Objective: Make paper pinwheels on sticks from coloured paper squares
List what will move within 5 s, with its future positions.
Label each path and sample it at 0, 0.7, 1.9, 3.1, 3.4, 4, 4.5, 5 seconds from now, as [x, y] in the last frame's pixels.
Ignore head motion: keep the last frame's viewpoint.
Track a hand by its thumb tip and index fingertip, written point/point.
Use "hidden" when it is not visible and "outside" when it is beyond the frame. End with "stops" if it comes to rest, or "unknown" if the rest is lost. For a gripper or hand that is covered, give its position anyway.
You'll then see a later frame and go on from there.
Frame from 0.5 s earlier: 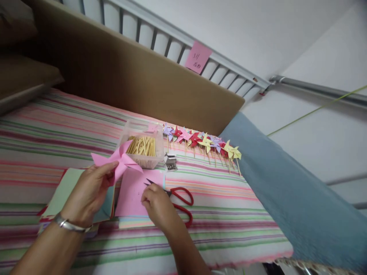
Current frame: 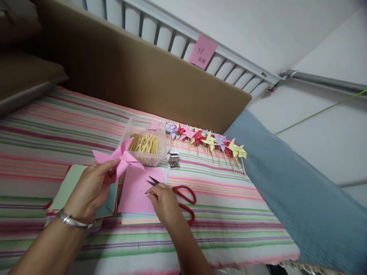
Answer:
pink paper pinwheel: [123, 159] [125, 161] [132, 164] [139, 170] [152, 177] [153, 181] stops
small metal pin: [146, 193] [143, 193] [151, 190] hidden hidden [154, 183] [155, 184] hidden
right hand: [151, 195]/[145, 195] [146, 192]/[145, 196] [157, 190]/[150, 191] [165, 181]/[162, 182] [158, 186]/[154, 188] [157, 185]/[155, 186] [158, 185]/[155, 187] [158, 186]/[157, 189]

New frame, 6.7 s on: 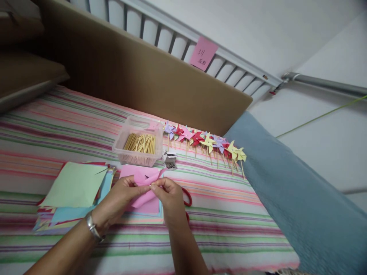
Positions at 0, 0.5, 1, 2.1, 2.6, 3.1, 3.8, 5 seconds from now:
pink paper pinwheel: [147, 183] [144, 184] [145, 182] [128, 166] [139, 174] [146, 178] [148, 180] [77, 142]
left hand: [153, 186]/[154, 181] [152, 184]/[151, 182] [151, 183]/[149, 185] [131, 165]/[125, 173] [142, 174]/[135, 181] [148, 179]/[148, 178] [150, 181]/[149, 180] [79, 145]/[77, 141]
right hand: [152, 185]/[153, 188] [151, 185]/[152, 187] [153, 186]/[151, 185] [159, 177]/[156, 180] [152, 180]/[149, 179] [153, 182]/[151, 176] [155, 182]/[151, 177] [135, 144]/[135, 144]

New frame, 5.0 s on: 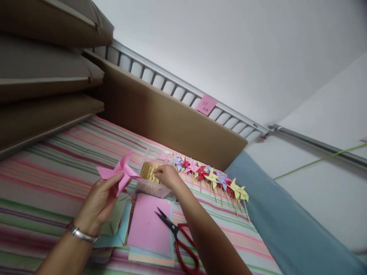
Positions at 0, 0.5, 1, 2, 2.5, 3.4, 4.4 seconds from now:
pink paper pinwheel: [123, 172] [117, 169] [124, 172] [164, 209] [175, 221] stops
wooden stick: hidden hidden hidden [180, 204] [177, 213] stops
left hand: [124, 174]/[122, 171] [119, 172]/[117, 169] [126, 174]/[125, 170] [165, 209]/[163, 212] [176, 220]/[176, 223] [170, 213]/[174, 214] [172, 211]/[174, 215]

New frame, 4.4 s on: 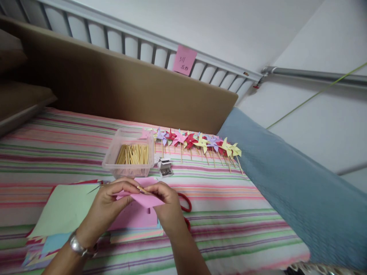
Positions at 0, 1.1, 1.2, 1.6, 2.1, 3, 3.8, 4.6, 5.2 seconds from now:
pink paper pinwheel: [143, 199] [143, 195] [143, 195] [143, 194] [127, 177] [132, 179] [141, 168] stops
small metal pin: hidden hidden hidden hidden hidden [132, 178] [141, 168] stops
left hand: [138, 192]/[140, 195] [138, 192]/[137, 192] [138, 192]/[136, 192] [138, 191]/[135, 191] [126, 179]/[122, 170] [108, 174]/[117, 161] [130, 185]/[134, 184] [127, 183]/[132, 181] [125, 182]/[127, 174]
right hand: [143, 193]/[142, 193] [147, 193]/[141, 191] [148, 193]/[141, 190] [148, 194]/[141, 193] [145, 196]/[142, 195] [145, 197]/[149, 200] stops

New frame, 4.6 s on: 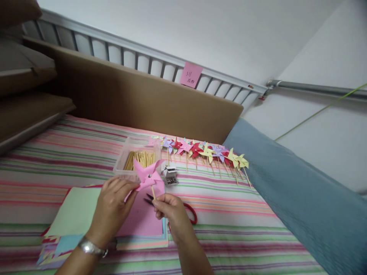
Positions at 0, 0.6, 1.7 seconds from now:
pink paper pinwheel: [149, 176] [149, 178] [233, 192]
wooden stick: [154, 194] hidden [236, 213]
left hand: [137, 189]/[141, 187] [135, 188]/[137, 180] unknown
right hand: [153, 200]/[155, 205] [155, 201]/[156, 205] [235, 206]/[232, 208]

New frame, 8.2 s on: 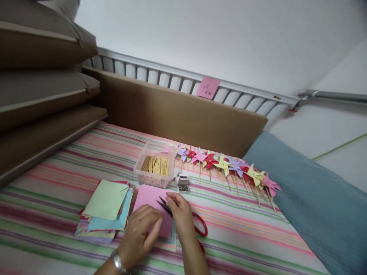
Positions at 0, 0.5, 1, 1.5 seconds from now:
left hand: [160, 219]/[167, 220] [121, 200]/[116, 187] [121, 196]/[115, 187] [119, 198]/[114, 190]
right hand: [167, 196]/[165, 193] [163, 198]/[161, 194] [158, 202]/[156, 199] [155, 203]/[153, 201]

